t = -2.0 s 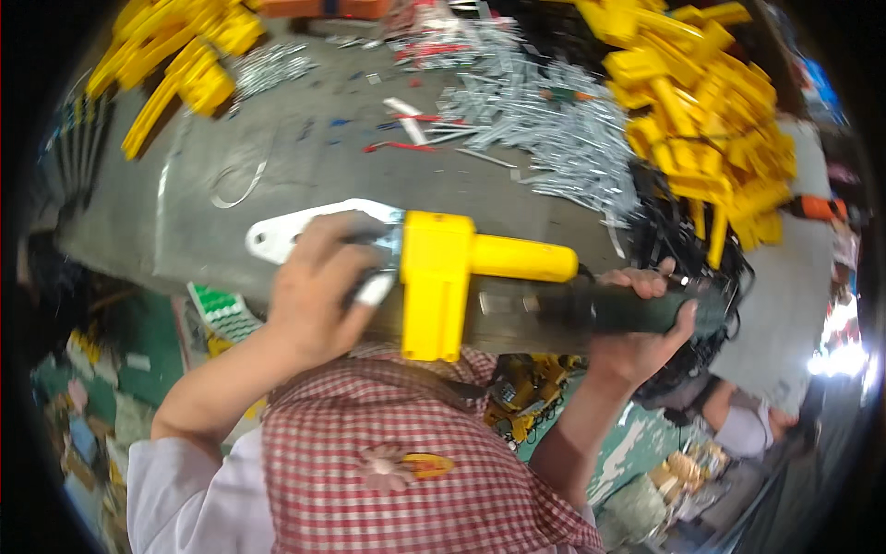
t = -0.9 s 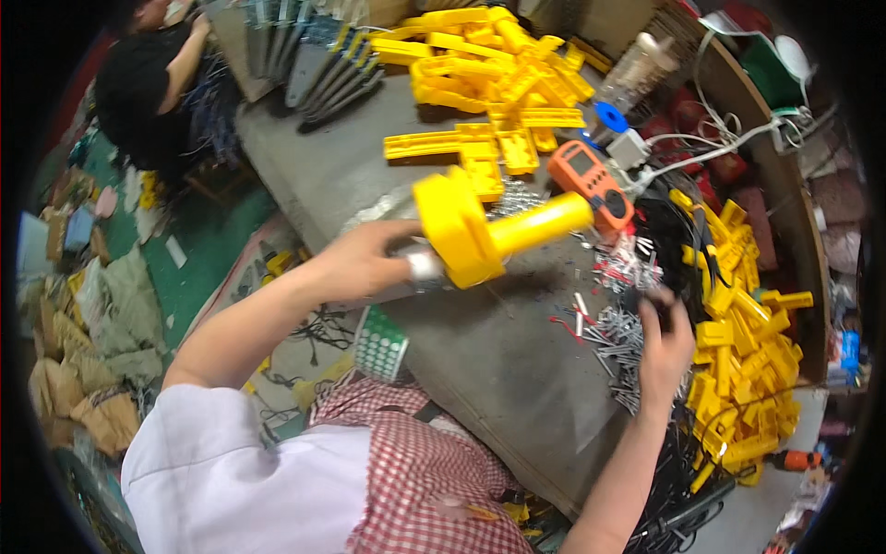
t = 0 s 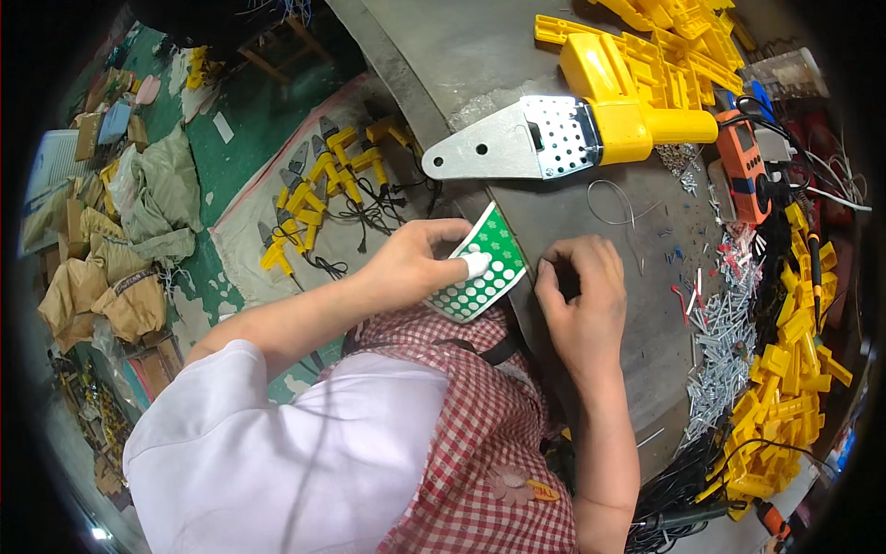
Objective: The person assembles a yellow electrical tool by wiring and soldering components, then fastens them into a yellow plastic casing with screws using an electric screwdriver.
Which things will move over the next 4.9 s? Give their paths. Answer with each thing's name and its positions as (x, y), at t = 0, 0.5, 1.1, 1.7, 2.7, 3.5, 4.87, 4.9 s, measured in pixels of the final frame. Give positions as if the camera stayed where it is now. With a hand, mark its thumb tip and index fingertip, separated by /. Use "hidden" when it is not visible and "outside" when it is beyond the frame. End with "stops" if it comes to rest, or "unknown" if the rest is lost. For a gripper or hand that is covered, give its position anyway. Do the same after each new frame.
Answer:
assembled yellow welding tool with cord: (609, 132) (609, 132) (604, 133) (382, 113) hidden hidden hidden hidden
green sticker sheet: (480, 270) (483, 250) (496, 252) stops
metal heating plate with perforated guard: hidden hidden hidden hidden outside (611, 262) (622, 334) (635, 335)
black plastic spacer ring: hidden hidden hidden hidden (622, 348) (639, 371) hidden hidden
left hand: (481, 273)/(485, 255) (477, 261)/(482, 240) (563, 171)/(565, 128) outside outside (605, 335)/(651, 317) (614, 388)/(659, 366) (631, 385)/(678, 355)
right hand: (543, 268)/(554, 254) (516, 262)/(525, 247) (743, 148)/(751, 141) (748, 306)/(755, 303) (607, 365)/(622, 345) (621, 399)/(656, 377) (791, 315)/(796, 317) (779, 326)/(786, 326)

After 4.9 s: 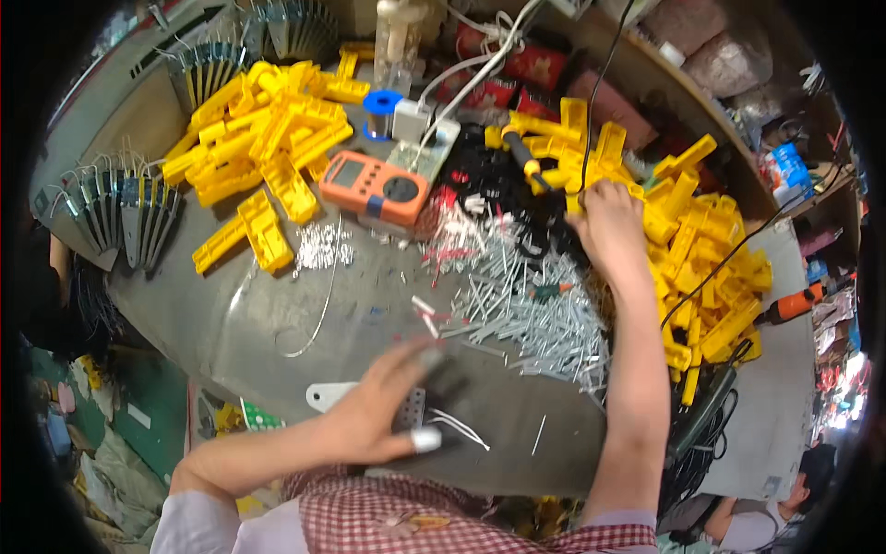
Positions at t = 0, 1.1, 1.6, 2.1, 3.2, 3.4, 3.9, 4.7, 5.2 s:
dark green electric screwdriver: (702, 410) (702, 410) (702, 410) (702, 410) (702, 410) (702, 410) (715, 407) (658, 433) (603, 443)
metal heating plate with perforated guard: (367, 403) (397, 419) (397, 419) (397, 419) (375, 397) (382, 399) (372, 398) (373, 409) (378, 408)
yellow plastic casing with handle: (598, 198) (413, 349) (454, 353) (445, 350) (488, 394) (481, 393) (462, 395) (460, 419) (465, 417)
long silver screws: hidden (538, 383) (489, 406) (479, 393) (452, 404) hidden hidden hidden hidden
left hand: (438, 428)/(451, 375) (401, 381)/(392, 316) (433, 393)/(439, 318) (422, 377)/(432, 309) (426, 434)/(444, 375) (431, 439)/(448, 376) (414, 430)/(426, 377) (419, 449)/(433, 395) (424, 446)/(438, 395)
right hand: (590, 225)/(599, 214) (534, 382)/(533, 361) (501, 394)/(493, 379) (505, 405)/(498, 387) (512, 431)/(512, 397) (511, 433)/(507, 397) (689, 427)/(724, 415) (692, 444)/(700, 394) (655, 442)/(646, 409)

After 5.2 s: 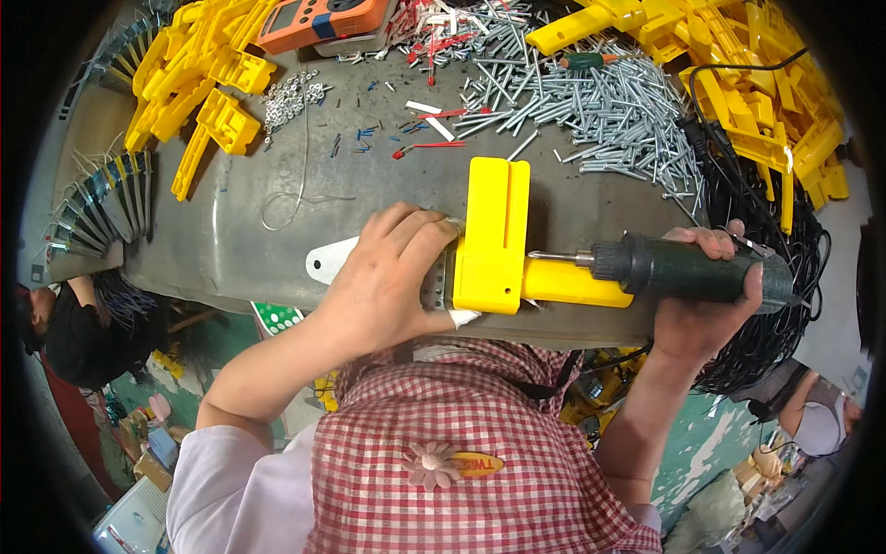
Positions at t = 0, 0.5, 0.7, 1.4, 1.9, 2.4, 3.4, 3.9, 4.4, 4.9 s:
dark green electric screwdriver: (692, 271) (670, 267) (668, 261) (667, 262) (661, 263) (672, 268) (685, 293) (680, 303) (676, 301) (666, 309)
metal heating plate with perforated guard: (388, 270) (374, 276) (374, 276) (374, 276) (383, 277) (376, 272) (382, 258) stops
black plastic spacer ring: hidden (447, 272) (447, 272) (447, 272) (444, 275) (442, 271) (449, 263) (450, 258) (450, 254) (451, 250)
yellow plastic casing with handle: (501, 252) (491, 245) (491, 245) (491, 245) (488, 242) (489, 242) (498, 226) (497, 226) (504, 221) (493, 225)
small bunch of metal nuts: hidden hidden (302, 100) (350, 148) (346, 133) (346, 133) (346, 133) (346, 133) (346, 133) (363, 139)
left hand: (461, 306)/(456, 230) (400, 202)/(385, 161) (318, 109)/(312, 85) (338, 168)/(342, 143) (416, 261)/(403, 253) (419, 263)/(417, 244) (466, 296)/(455, 187) (455, 292)/(458, 193) (465, 295)/(456, 189) (344, 162)/(346, 134)
right hand: (759, 273)/(740, 222) (733, 264)/(714, 217) (729, 257)/(710, 212) (731, 260)/(711, 212) (730, 266)/(712, 221) (746, 280)/(734, 236) (760, 299)/(746, 242) (751, 309)/(739, 253) (744, 310)/(733, 257) (738, 313)/(725, 252)

